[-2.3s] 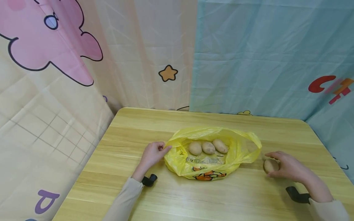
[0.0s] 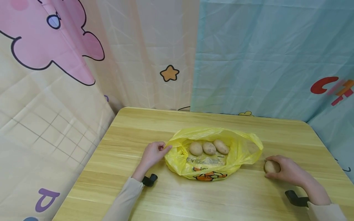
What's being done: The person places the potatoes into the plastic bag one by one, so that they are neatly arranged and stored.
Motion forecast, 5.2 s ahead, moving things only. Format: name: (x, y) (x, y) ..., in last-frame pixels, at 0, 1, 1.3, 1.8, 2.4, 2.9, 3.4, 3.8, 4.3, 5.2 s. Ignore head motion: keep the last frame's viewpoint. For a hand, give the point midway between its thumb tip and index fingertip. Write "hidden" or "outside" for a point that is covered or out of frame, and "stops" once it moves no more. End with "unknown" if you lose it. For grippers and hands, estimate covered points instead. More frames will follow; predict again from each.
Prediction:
oval brown potato: (271, 168) (271, 165) (272, 165) (274, 165) (275, 164) (275, 162) (276, 162) (277, 161) (278, 160) (279, 158)
right hand: (266, 169) (266, 167) (266, 166) (268, 166) (270, 165) (270, 163) (270, 162) (270, 161) (272, 160) (274, 158)

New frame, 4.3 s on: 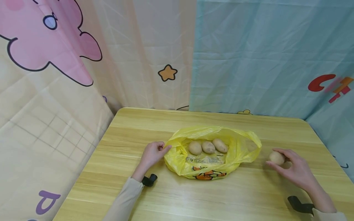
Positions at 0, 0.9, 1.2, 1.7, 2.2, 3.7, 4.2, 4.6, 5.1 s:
oval brown potato: (277, 158) (278, 156) (278, 154) (277, 153) (275, 153) (252, 151) (242, 148) (233, 146) (224, 146)
right hand: (271, 158) (273, 156) (273, 155) (272, 154) (270, 154) (248, 153) (239, 152) (229, 149) (220, 149)

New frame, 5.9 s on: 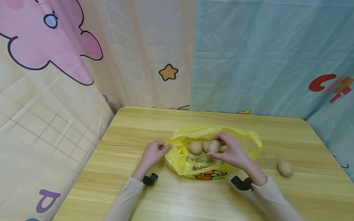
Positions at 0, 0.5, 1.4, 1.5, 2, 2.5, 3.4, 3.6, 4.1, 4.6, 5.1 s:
oval brown potato: (215, 147) (210, 150) (205, 157) (204, 158) (202, 160) stops
right hand: (210, 149) (204, 151) (201, 158) (201, 159) (199, 161) (198, 162) (198, 162) (199, 162) (204, 157) (206, 153) (214, 146)

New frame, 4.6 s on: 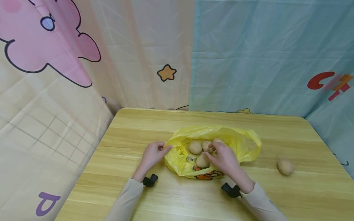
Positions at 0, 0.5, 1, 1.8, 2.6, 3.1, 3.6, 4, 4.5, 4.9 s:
right hand: (205, 153) (214, 146) (228, 141) (260, 139) (279, 148) (283, 155) (282, 160) (282, 162) (284, 163) (284, 164)

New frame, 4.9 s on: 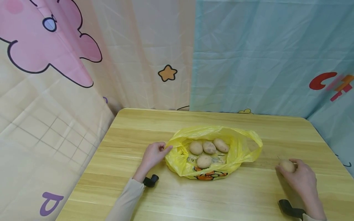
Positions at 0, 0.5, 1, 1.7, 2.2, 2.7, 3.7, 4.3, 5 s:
round brown potato: (287, 166) (289, 165) (290, 163) (290, 160) (287, 158) (279, 155) (259, 152) (245, 149) (230, 148)
right hand: (286, 164) (287, 162) (288, 160) (287, 156) (285, 154) (277, 153) (256, 150) (242, 148) (227, 147)

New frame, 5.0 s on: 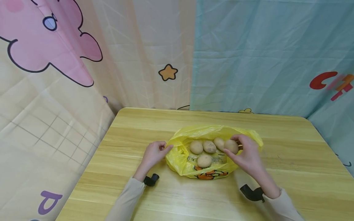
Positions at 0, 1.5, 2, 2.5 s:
round brown potato: (231, 147) (219, 155) stops
right hand: (227, 147) (216, 156) stops

